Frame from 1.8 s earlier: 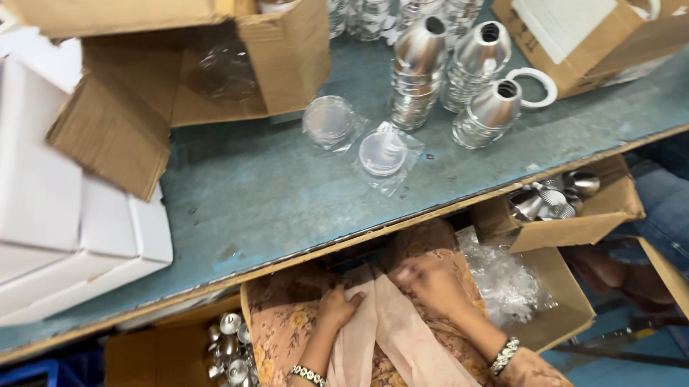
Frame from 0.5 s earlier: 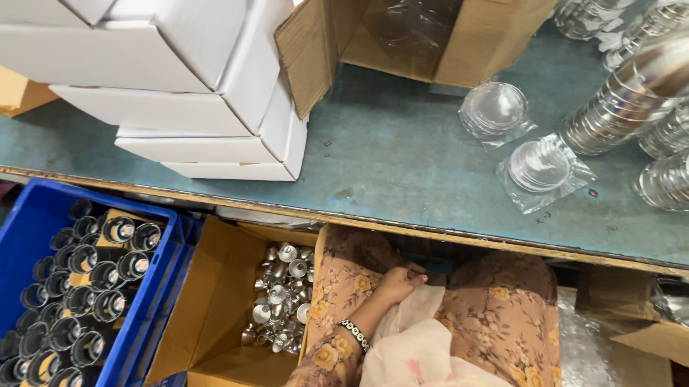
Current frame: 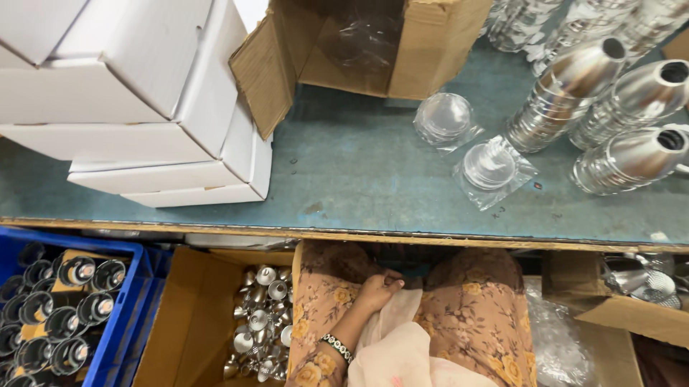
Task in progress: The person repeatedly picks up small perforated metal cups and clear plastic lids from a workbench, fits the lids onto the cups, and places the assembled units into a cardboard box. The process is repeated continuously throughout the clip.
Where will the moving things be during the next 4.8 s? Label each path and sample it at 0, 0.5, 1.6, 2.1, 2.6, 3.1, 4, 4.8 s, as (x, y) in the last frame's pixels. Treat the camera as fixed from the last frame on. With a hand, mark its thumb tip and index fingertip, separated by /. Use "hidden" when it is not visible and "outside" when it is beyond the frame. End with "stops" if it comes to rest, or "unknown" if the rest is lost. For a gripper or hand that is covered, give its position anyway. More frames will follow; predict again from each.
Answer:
silver dimpled cone cup: (649, 153) (649, 153) (649, 153) (649, 153) (649, 153) (649, 153) (649, 153) (583, 229)
left hand: (408, 278)/(403, 272) (405, 280)/(402, 276) (410, 283)/(414, 280) (412, 286)/(417, 281) (405, 279)/(411, 274) (395, 296)/(402, 292) (403, 313)/(402, 290) (466, 249)/(465, 223)
right hand: (528, 322)/(496, 291) (592, 294)/(551, 254) outside/(629, 90) outside (572, 218)/(571, 220) (391, 341)/(404, 293) (584, 238)/(620, 221) (634, 243)/(596, 196)

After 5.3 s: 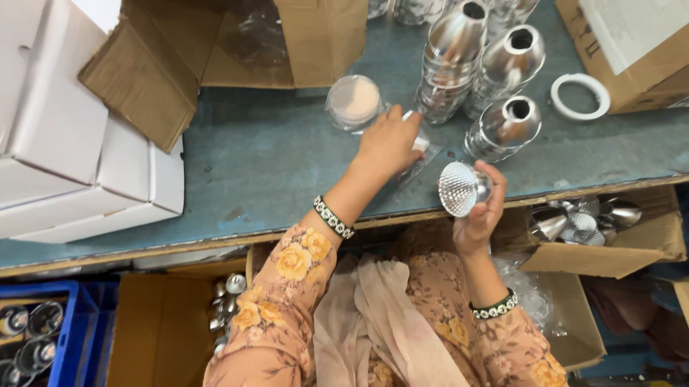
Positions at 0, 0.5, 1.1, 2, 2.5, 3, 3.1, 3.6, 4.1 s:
silver dimpled cone cup: (464, 188) (441, 217) (383, 269) (377, 274) (375, 280) (388, 287) (386, 288) (376, 288) (376, 280)
clear round plastic lid: (403, 140) (378, 241) (367, 269) (366, 276) (364, 282) (388, 290) (385, 290) (376, 296) (374, 281)
left hand: (421, 158)/(416, 120) (388, 260)/(380, 208) (379, 302)/(372, 252) (379, 307)/(369, 259) (377, 312)/(368, 262) (397, 313)/(387, 267) (392, 313)/(368, 257) (376, 306)/(369, 261) (376, 313)/(364, 265)
right hand: (485, 211)/(481, 165) (445, 238)/(465, 202) (400, 283)/(398, 248) (391, 278)/(387, 251) (389, 281)/(384, 255) (388, 294)/(390, 262) (390, 293)/(392, 263) (370, 304)/(371, 266) (378, 288)/(376, 258)

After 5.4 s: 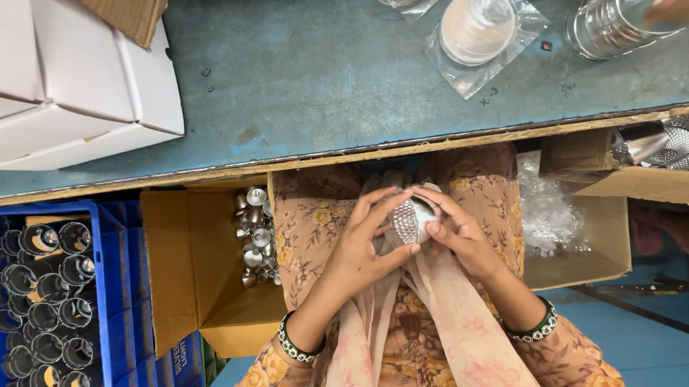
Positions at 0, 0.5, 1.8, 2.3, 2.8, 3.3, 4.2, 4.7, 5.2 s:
silver dimpled cone cup: (415, 219) (410, 221) (403, 232) (405, 233) (408, 231) (425, 235) (423, 213) (430, 236) (414, 198)
clear round plastic lid: (405, 223) (401, 224) (394, 235) (396, 236) (408, 233) (425, 245) (429, 220) (432, 245) (414, 199)
left hand: (417, 251)/(409, 192) (414, 252)/(405, 194) (405, 264)/(401, 206) (407, 267)/(402, 208) (416, 265)/(416, 220) (415, 254)/(413, 212) (416, 237)/(416, 204) (415, 248)/(417, 220) (392, 201)/(395, 174)
right hand: (431, 225)/(418, 192) (425, 226)/(414, 193) (409, 246)/(403, 201) (413, 251)/(407, 202) (407, 246)/(408, 201) (432, 250)/(426, 227) (450, 223)/(453, 195) (429, 240)/(433, 224) (425, 215)/(431, 171)

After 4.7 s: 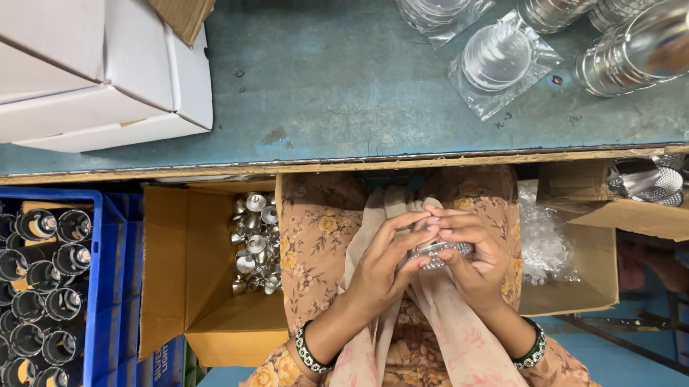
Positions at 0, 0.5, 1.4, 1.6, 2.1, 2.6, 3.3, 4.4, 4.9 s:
silver dimpled cone cup: (441, 247) (424, 212) (585, 196) (686, 202) (678, 192) hidden hidden hidden hidden
clear round plastic lid: (442, 256) (424, 213) (586, 196) outside (681, 192) hidden hidden hidden hidden
left hand: (427, 258)/(431, 230) (404, 212)/(408, 187) (369, 198)/(378, 193) (378, 198)/(383, 195) (382, 203)/(386, 200) (383, 204)/(387, 201) (388, 206)/(390, 204) (401, 204)/(405, 201) (398, 207)/(402, 202)
right hand: (440, 252)/(444, 236) (433, 229)/(441, 188) (588, 209)/(600, 197) (675, 203)/outside (646, 185)/(681, 176) (598, 155)/(618, 143) (662, 143)/(683, 123) (466, 192)/(469, 190) (430, 139)/(438, 123)

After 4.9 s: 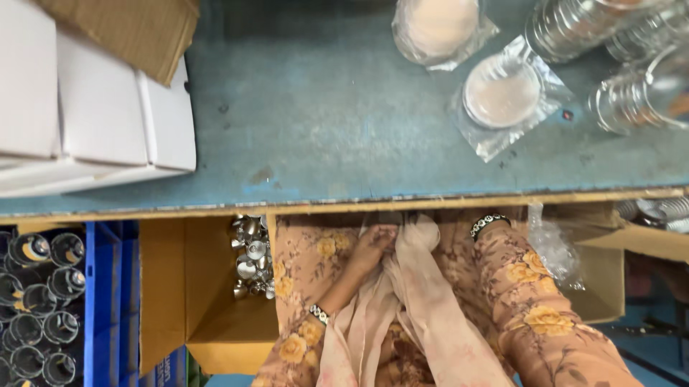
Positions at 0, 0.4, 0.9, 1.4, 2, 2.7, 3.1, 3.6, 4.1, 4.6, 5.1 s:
silver dimpled cone cup: (673, 86) (673, 86) (673, 86) (673, 86) (673, 86) (684, 87) outside (460, 247) (443, 265) (440, 267) (406, 262)
clear round plastic lid: (502, 90) (502, 90) (502, 90) (502, 90) (502, 92) (407, 248) (405, 265) (423, 277) (423, 288) (418, 281) (395, 274)
left hand: (396, 228)/(400, 222) (394, 233)/(398, 227) (423, 257)/(424, 242) (514, 135)/(545, 61) (519, 115)/(544, 17) (391, 254)/(418, 184) (389, 281)/(412, 204) (435, 318)/(433, 242) (433, 333)/(434, 263) (429, 334)/(429, 264) (414, 308)/(410, 263)
right hand: (429, 158)/(438, 141) (436, 149)/(443, 135) (419, 222)/(418, 208) (413, 226)/(416, 222) (416, 228)/(417, 222) (658, 117)/outside outside (475, 287)/(479, 279) (464, 295)/(461, 282) (460, 295)/(460, 288) (428, 290)/(433, 248)

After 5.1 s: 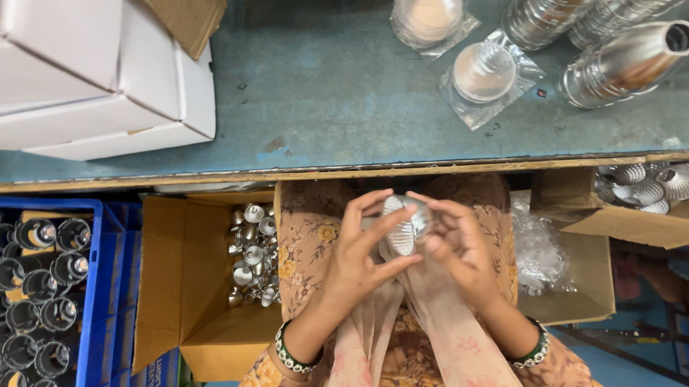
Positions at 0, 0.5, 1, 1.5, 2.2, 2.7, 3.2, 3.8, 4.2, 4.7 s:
silver dimpled cone cup: (407, 224) (414, 236) (429, 222) (433, 230) (430, 251) (428, 254) (416, 246) (622, 192) hidden hidden
clear round plastic lid: (398, 226) (414, 240) (430, 237) (434, 246) (431, 262) (428, 265) (416, 248) (625, 192) hidden hidden
silver dimpled cone cup: (646, 56) (646, 56) (646, 56) (646, 56) (646, 56) (646, 56) (646, 56) (646, 56) (646, 56) outside
left hand: (416, 260)/(412, 210) (418, 264)/(420, 224) (418, 247)/(411, 205) (425, 257)/(416, 215) (424, 258)/(428, 230) (423, 258)/(427, 231) (407, 254)/(396, 215) (420, 282)/(424, 252) (432, 281)/(439, 254) (422, 279)/(427, 254)
right hand: (428, 244)/(432, 206) (410, 249)/(419, 211) (425, 244)/(439, 204) (452, 246)/(461, 237) (443, 262)/(452, 244) (440, 260)/(453, 248) (422, 251)/(423, 218) (634, 191)/(648, 167) (658, 150)/(666, 146) (620, 71)/outside

